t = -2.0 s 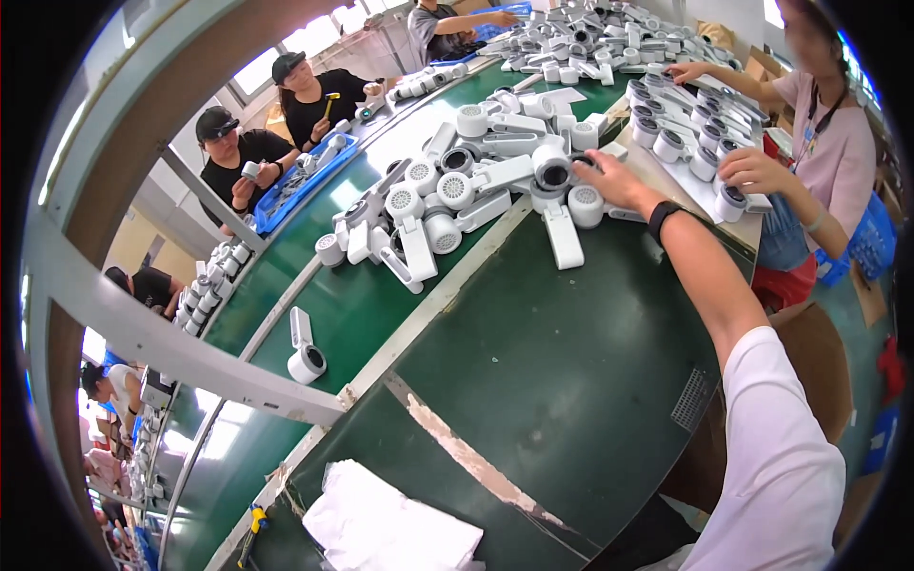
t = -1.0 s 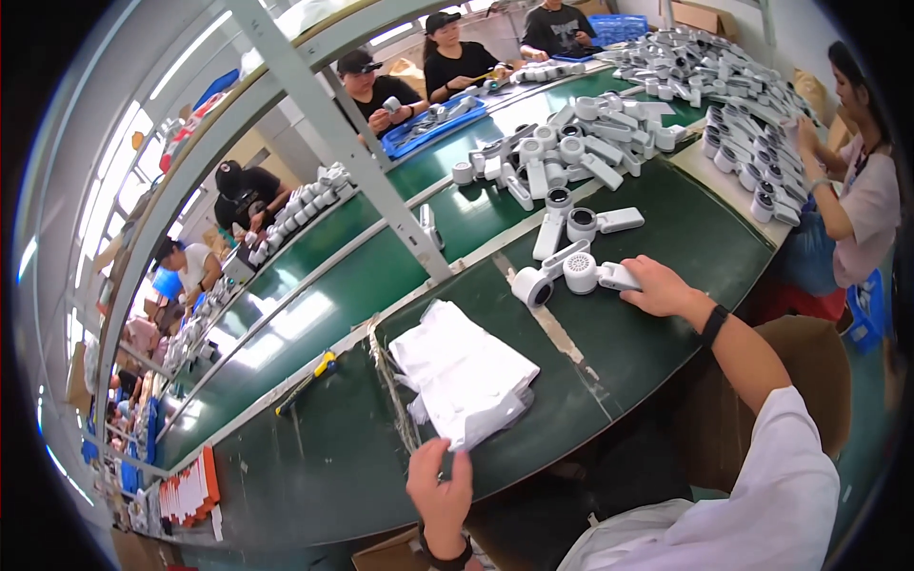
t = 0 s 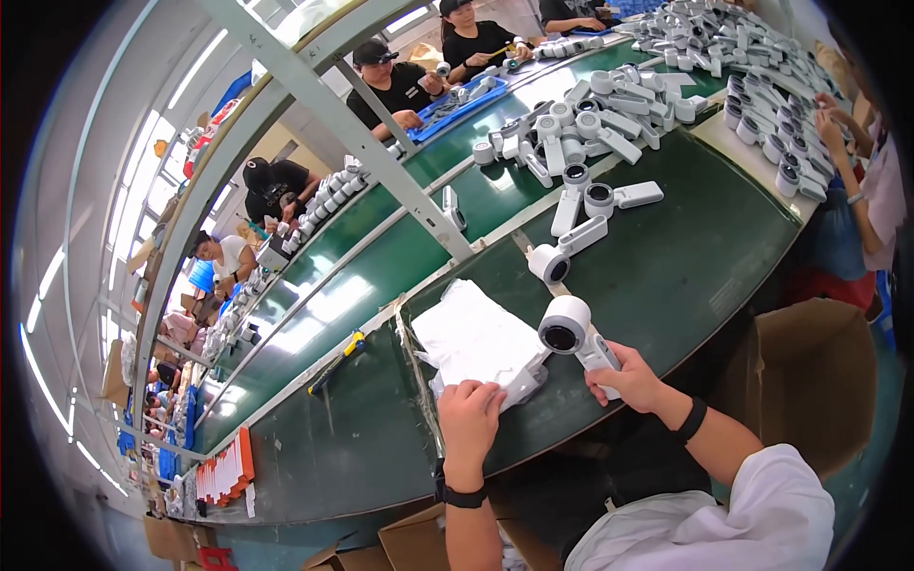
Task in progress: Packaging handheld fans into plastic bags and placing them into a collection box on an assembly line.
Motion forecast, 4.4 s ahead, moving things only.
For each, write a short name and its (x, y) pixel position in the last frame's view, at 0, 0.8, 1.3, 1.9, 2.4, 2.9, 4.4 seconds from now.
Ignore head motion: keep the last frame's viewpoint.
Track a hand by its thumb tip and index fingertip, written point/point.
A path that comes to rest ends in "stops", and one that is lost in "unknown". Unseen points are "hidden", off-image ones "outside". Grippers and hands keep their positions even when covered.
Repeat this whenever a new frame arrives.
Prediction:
white handheld fan: (578, 338) (578, 340) (578, 340) (554, 344) (539, 355) (521, 344) (538, 404)
clear plastic bag: hidden hidden hidden (484, 374) (496, 386) (500, 387) (521, 398)
left hand: (502, 393)/(494, 389) (494, 385)/(490, 379) (493, 384)/(490, 377) (468, 375)/(466, 369) (497, 391)/(495, 384) (492, 395)/(491, 386) (514, 408)/(508, 402)
right hand: (589, 376)/(585, 365) (590, 376)/(586, 367) (589, 376)/(587, 368) (559, 397)/(560, 365) (542, 409)/(547, 371) (535, 383)/(543, 352) (556, 426)/(547, 386)

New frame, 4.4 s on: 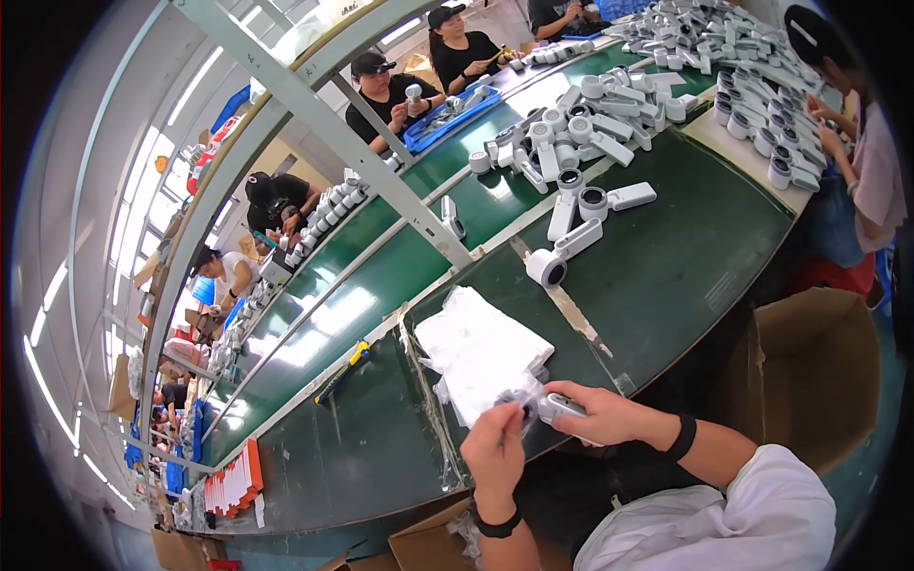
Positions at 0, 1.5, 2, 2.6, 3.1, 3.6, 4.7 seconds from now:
white handheld fan: (540, 405) (361, 436) (357, 444) stops
white handheld fan: (557, 258) (557, 258) (557, 258) (557, 258) (558, 267) (564, 335) (558, 347)
clear plastic bag: (523, 400) (362, 440) (357, 450) stops
left hand: (516, 410)/(510, 404) (374, 460)/(358, 464) (414, 442)/(406, 442) (424, 454)/(426, 455) (421, 451)/(425, 451) (498, 404)/(486, 396) (526, 402)/(527, 397)
right hand: (559, 426)/(549, 387) (576, 386)/(575, 386) (580, 386)/(580, 386) (610, 291)/(605, 269) (590, 264)/(584, 246) (569, 368)/(568, 347) (550, 399)/(563, 357)

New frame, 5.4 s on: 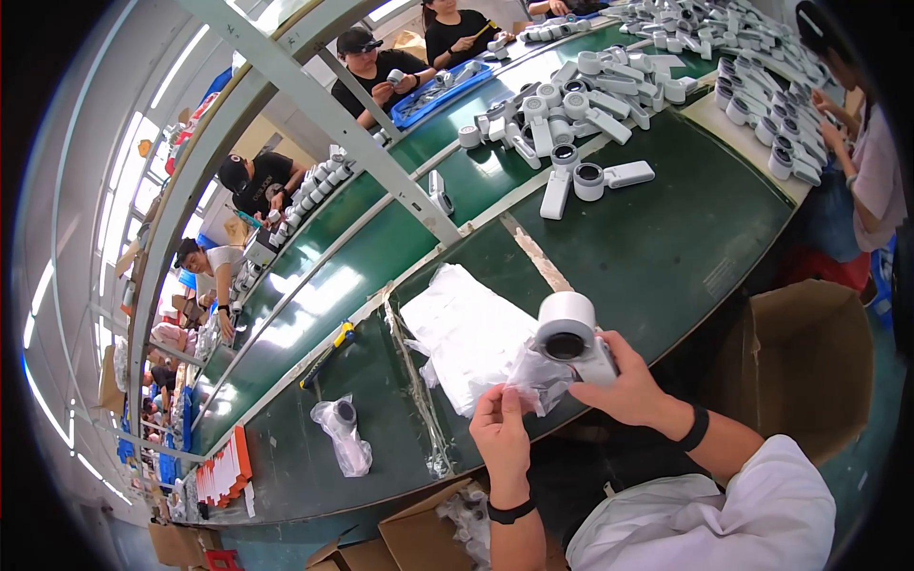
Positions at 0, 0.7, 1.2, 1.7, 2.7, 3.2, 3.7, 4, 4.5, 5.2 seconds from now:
white handheld fan: (576, 338) (564, 416) (546, 393) (542, 386) (536, 375) (548, 347) (515, 385) (430, 406) (305, 468) (331, 433)
clear plastic bag: (534, 378) (520, 384) (520, 384) (521, 381) (526, 373) (543, 350) (515, 387) (447, 409) (303, 468) (330, 438)
left hand: (511, 388)/(514, 385) (511, 403)/(512, 395) (506, 403)/(505, 401) (552, 417)/(550, 411) (518, 412)/(513, 406) (550, 419)/(549, 415) (528, 419)/(519, 394) (472, 438)/(464, 415) (331, 483)/(314, 489) (432, 427)/(430, 425)
right hand: (578, 384)/(588, 344) (593, 420)/(567, 361) (575, 411)/(556, 371) (561, 403)/(564, 339) (555, 377)/(545, 376) (559, 355)/(551, 365) (542, 386)/(535, 367) (532, 409)/(529, 403) (549, 399)/(547, 389) (557, 402)/(553, 397)

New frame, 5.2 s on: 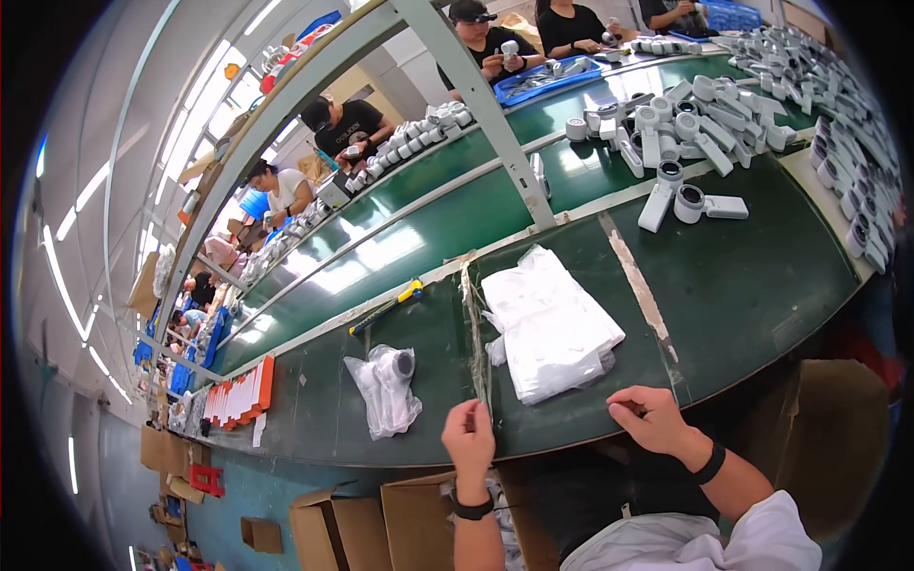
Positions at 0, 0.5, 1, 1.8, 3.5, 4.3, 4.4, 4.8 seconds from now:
white handheld fan: (703, 206) (703, 206) (703, 206) (703, 206) (703, 206) (700, 208) (701, 216) (667, 304)
left hand: (480, 405)/(477, 402) (479, 411)/(476, 409) (483, 404)/(482, 403) (410, 361)/(394, 350) (521, 400)/(502, 385) (516, 397)/(496, 383) (517, 394)/(498, 380) (562, 372)/(554, 364)
right hand: (612, 410)/(610, 404) (663, 339)/(662, 325) (714, 232)/(721, 207) (619, 403)/(622, 390) (659, 368)/(660, 352) (715, 240)/(719, 215) (713, 244)/(719, 220) (659, 353)/(659, 329)

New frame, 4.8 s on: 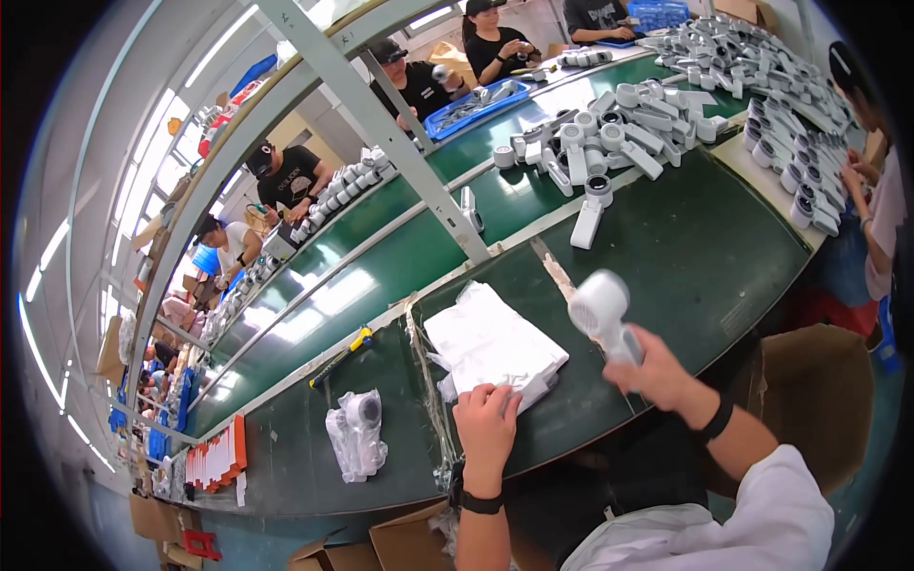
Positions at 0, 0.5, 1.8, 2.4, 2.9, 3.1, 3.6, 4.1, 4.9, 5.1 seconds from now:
white handheld fan: (607, 318) (592, 353) (576, 474) (577, 481) (569, 439) (581, 468) (566, 444) (562, 419) (541, 405) (520, 410)
clear plastic bag: hidden (508, 379) (539, 406) (532, 412) (525, 404) (528, 413) (527, 405) (537, 408) (540, 406) (518, 407)
left hand: (516, 397)/(507, 391) (495, 386)/(492, 385) (534, 411)/(539, 408) (527, 416)/(531, 414) (514, 418)/(517, 418) (512, 411)/(517, 412) (514, 416)/(520, 416) (554, 438)/(548, 428) (539, 440)/(521, 416) (558, 444)/(545, 416)
right hand: (607, 366)/(604, 343) (590, 397)/(589, 381) (594, 497)/(571, 459) (600, 487)/(570, 422) (589, 455)/(565, 407) (604, 474)/(573, 409) (586, 458)/(560, 420) (578, 444)/(569, 399) (557, 422)/(554, 388) (553, 417)/(550, 394)

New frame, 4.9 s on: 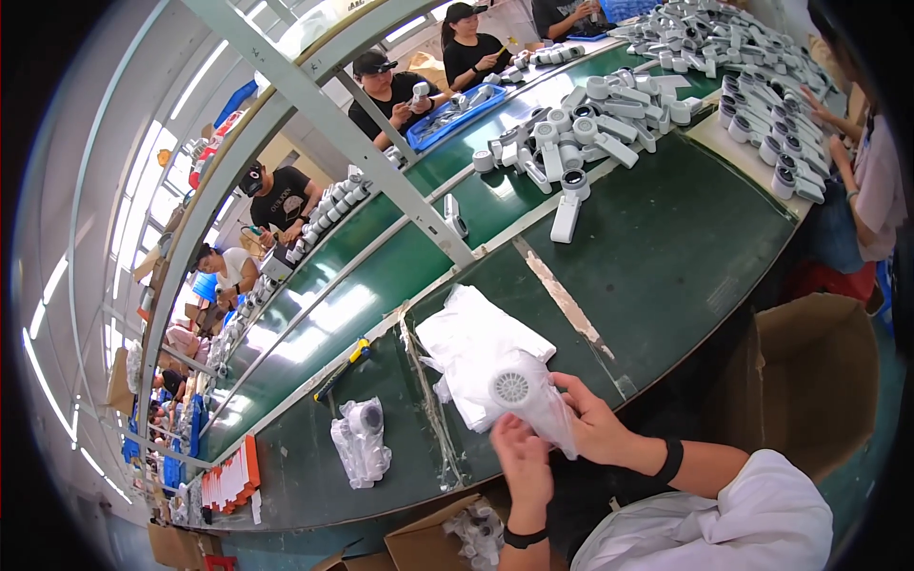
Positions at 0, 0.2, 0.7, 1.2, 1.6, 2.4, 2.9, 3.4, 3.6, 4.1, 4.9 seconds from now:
white handheld fan: (528, 398) (508, 404) (452, 424) (318, 478) (339, 453) stops
white handheld fan: (571, 200) (571, 200) (571, 200) (571, 200) (571, 200) (571, 200) (564, 207) (586, 345) (584, 349) (585, 348) (557, 364)
clear plastic bag: (528, 400) (507, 402) (470, 421) (320, 479) (340, 456) stops
clear plastic bag: hidden hidden hidden hidden hidden hidden hidden hidden (499, 373) (497, 376) (525, 402)
left hand: (532, 433)/(513, 412) (552, 436)/(538, 410) (506, 453)/(483, 427) (346, 506)/(328, 506) (355, 487)/(339, 485) (460, 445)/(457, 444) (458, 443)/(455, 442) (510, 399)/(501, 389) (502, 395)/(498, 389) (488, 383)/(486, 379) (518, 402)/(519, 397)
right hand: (548, 414)/(543, 381) (542, 409)/(537, 387) (562, 419)/(557, 417) (569, 414)/(566, 409) (569, 415)/(568, 411) (552, 243)/(564, 203) (568, 220)/(574, 202) (583, 386)/(571, 364) (580, 390)/(570, 371) (582, 390)/(571, 372) (540, 410)/(547, 389)

